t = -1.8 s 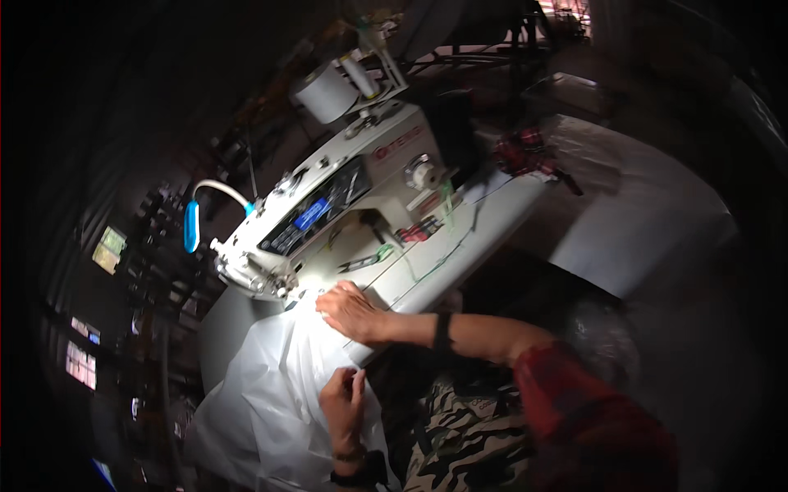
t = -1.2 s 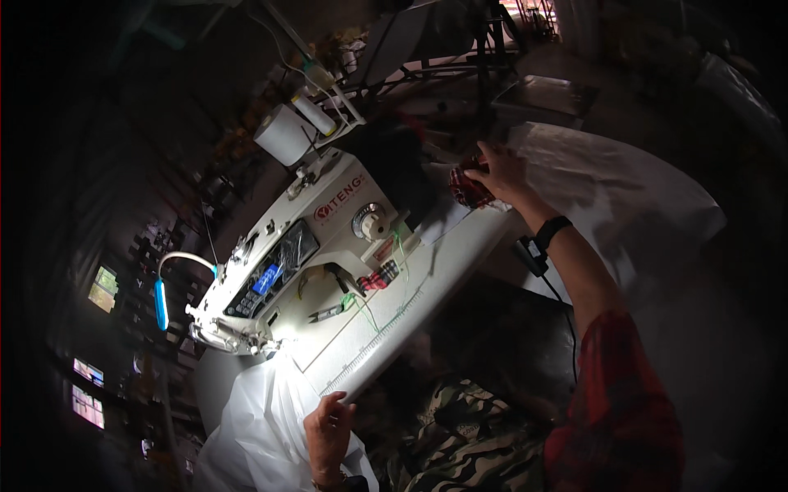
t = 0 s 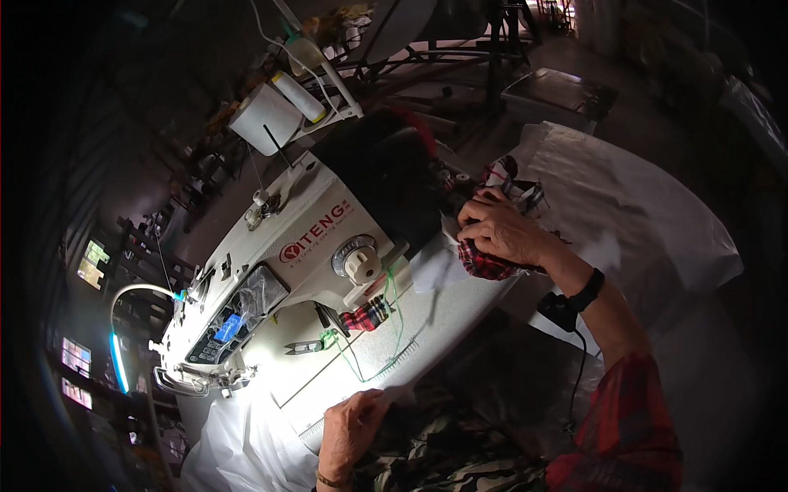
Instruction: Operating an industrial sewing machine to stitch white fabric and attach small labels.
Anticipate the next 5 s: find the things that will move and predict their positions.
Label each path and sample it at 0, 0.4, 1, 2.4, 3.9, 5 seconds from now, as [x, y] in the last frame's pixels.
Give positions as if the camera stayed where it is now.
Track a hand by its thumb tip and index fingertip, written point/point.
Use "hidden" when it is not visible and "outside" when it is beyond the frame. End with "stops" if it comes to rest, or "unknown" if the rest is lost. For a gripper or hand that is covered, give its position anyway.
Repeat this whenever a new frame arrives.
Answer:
left hand: [385, 409]/[379, 395] [386, 414]/[379, 399] [461, 336]/[464, 288] [486, 291]/[476, 238] stops
right hand: [476, 242]/[463, 240] [478, 242]/[464, 238] [476, 245]/[464, 244] [449, 152]/[446, 150] [450, 183]/[445, 179] [444, 183]/[438, 179]

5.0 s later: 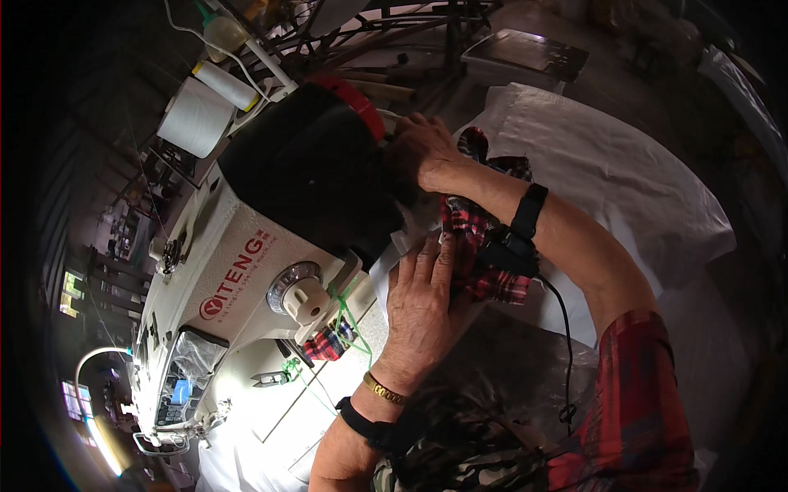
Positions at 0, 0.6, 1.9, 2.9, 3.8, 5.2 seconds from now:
left hand: [458, 292]/[447, 233] [476, 288]/[445, 228] outside outside outside outside
right hand: [402, 163]/[393, 160] [403, 145]/[395, 140] outside/[362, 489] outside outside outside

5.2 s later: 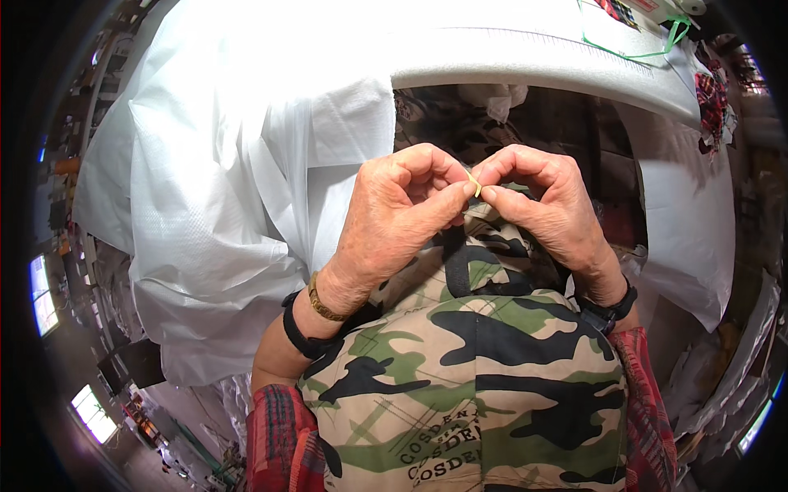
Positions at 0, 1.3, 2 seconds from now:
small tan label: [474, 184] [468, 170] [465, 167]

